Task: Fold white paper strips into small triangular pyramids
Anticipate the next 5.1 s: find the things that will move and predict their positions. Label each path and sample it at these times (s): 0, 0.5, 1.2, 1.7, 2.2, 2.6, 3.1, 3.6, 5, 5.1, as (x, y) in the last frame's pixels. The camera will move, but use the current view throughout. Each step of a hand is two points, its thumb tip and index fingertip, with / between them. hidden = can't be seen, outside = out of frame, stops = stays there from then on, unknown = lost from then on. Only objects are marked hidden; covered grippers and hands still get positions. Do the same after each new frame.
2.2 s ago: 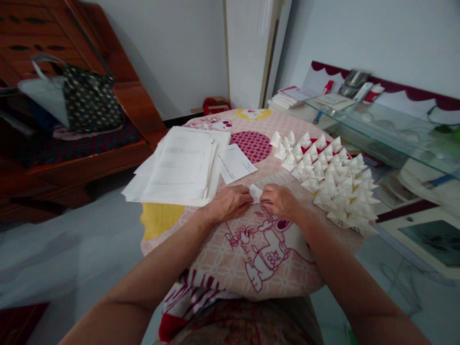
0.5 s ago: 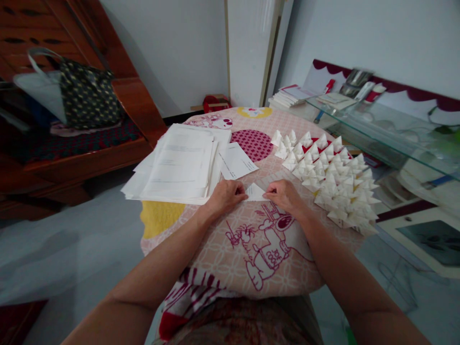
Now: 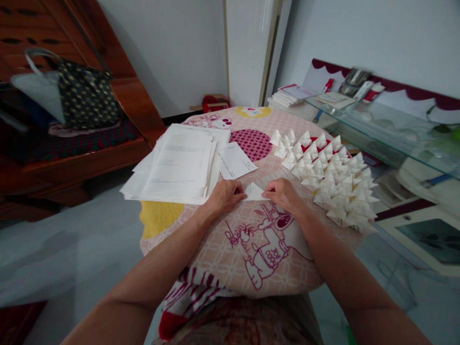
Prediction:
folded white paper strip: (254, 193) (258, 194) (256, 191) (260, 194) (256, 190) (254, 193) (252, 193) (259, 185) (260, 180) (259, 180)
left hand: (244, 195)/(241, 197) (246, 195)/(253, 197) (247, 198)/(260, 201) (247, 198)/(259, 200) (248, 201)/(259, 202) (233, 199)/(246, 205) (227, 194)/(234, 200) (246, 188)/(243, 187) (261, 169)/(254, 168) (260, 169)/(254, 168)
right hand: (264, 194)/(266, 197) (267, 194)/(269, 195) (262, 198)/(261, 198) (278, 198)/(276, 199) (263, 194)/(260, 195) (264, 196)/(260, 196) (264, 197)/(265, 193) (267, 194)/(273, 194) (260, 176)/(258, 179) (260, 175)/(258, 178)

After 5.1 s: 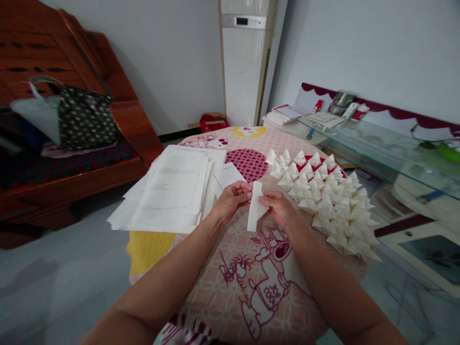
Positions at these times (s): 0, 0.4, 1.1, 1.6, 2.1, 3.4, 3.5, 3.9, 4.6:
folded white paper strip: (256, 205) (255, 203) (254, 199) (260, 215) (258, 211) stops
left hand: (256, 195)/(250, 192) (253, 197)/(247, 193) (253, 190)/(249, 195) (261, 202)/(256, 205) (259, 199)/(254, 202) (258, 202)/(256, 197) (257, 201)/(254, 200) (257, 204)/(255, 205) (260, 201)/(257, 193)
right hand: (256, 200)/(255, 202) (255, 199)/(260, 206) (264, 190)/(260, 201) (263, 200)/(260, 201) (261, 204)/(255, 203) (260, 197)/(262, 204) (260, 198)/(262, 204) (259, 199)/(260, 204) (262, 195)/(266, 206)

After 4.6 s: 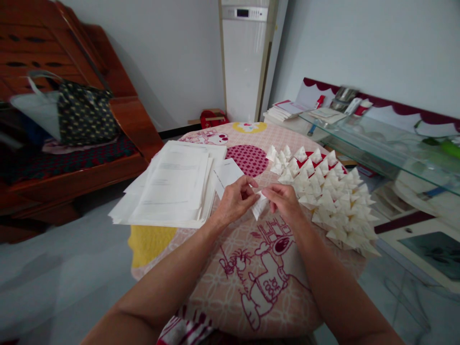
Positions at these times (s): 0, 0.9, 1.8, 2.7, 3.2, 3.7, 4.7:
folded white paper strip: (259, 204) (267, 192) (257, 201) (259, 208) (261, 208) (258, 206) (256, 210)
left hand: (260, 196)/(257, 189) (251, 194)/(248, 194) (261, 201)/(256, 194) (256, 201)/(252, 203) (257, 196)/(258, 195) (263, 194)/(254, 200) (257, 208)/(250, 212)
right hand: (262, 190)/(266, 201) (282, 182)/(279, 187) (262, 195)/(260, 193) (258, 195)/(260, 200) (258, 197)/(262, 202) (262, 194)/(262, 203) (263, 210)/(261, 209)

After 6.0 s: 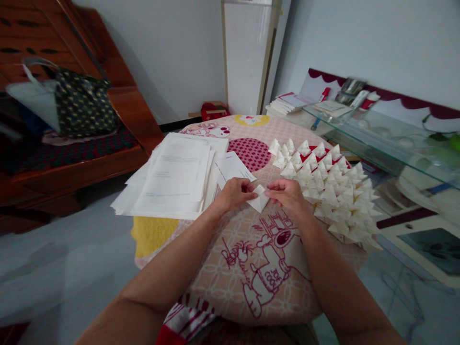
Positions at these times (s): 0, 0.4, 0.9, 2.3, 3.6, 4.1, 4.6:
folded white paper strip: (259, 198) (263, 187) (263, 186) (257, 203) (255, 203) (258, 203) (258, 203)
left hand: (256, 196)/(251, 197) (258, 185)/(250, 186) (260, 185)/(251, 185) (249, 194)/(253, 193) (240, 203)/(255, 201) (253, 209)/(254, 200) (248, 206)/(256, 196)
right hand: (264, 193)/(267, 190) (268, 186)/(268, 190) (270, 185)/(270, 192) (268, 200)/(266, 199) (267, 210)/(255, 213) (265, 205)/(263, 205) (270, 197)/(266, 197)

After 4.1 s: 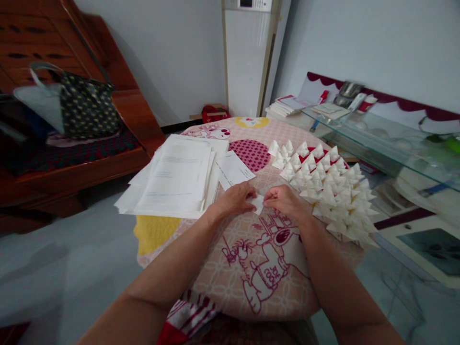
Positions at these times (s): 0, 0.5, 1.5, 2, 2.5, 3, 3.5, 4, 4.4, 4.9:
folded white paper strip: (258, 203) (258, 203) (254, 194) (262, 193) (260, 201) (259, 204) stops
left hand: (253, 208)/(254, 200) (248, 206)/(256, 196) (246, 185)/(248, 187) (254, 200)/(255, 184) (252, 205)/(257, 194) (247, 203)/(256, 199) (247, 210)/(255, 204) (253, 204)/(255, 208) (252, 204)/(249, 209) (252, 199)/(247, 204)
right hand: (265, 205)/(262, 205) (269, 197)/(266, 197) (263, 197)/(268, 202) (267, 190)/(268, 190) (265, 195)/(260, 195) (264, 198)/(261, 199) (262, 212)/(258, 209) (264, 207)/(266, 213) (264, 208)/(265, 213) (264, 203)/(267, 209)

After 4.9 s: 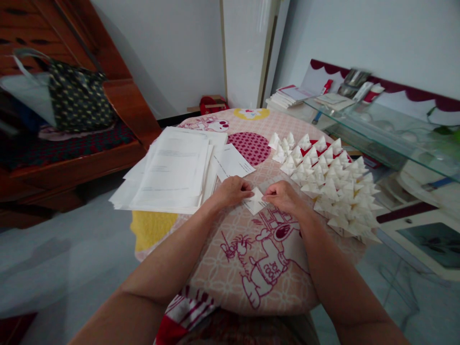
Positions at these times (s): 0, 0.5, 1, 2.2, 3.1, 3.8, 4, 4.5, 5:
left hand: (251, 193)/(246, 198) (251, 194)/(248, 197) (250, 195)/(245, 196) (250, 194)/(258, 197) (251, 199)/(256, 205) (248, 195)/(256, 200) (247, 195)/(255, 198) (249, 199)/(254, 193) (240, 197)/(254, 192)
right hand: (264, 198)/(267, 203) (266, 199)/(269, 204) (266, 198)/(270, 204) (266, 198)/(267, 201) (264, 201)/(267, 201) (256, 200)/(258, 200) stops

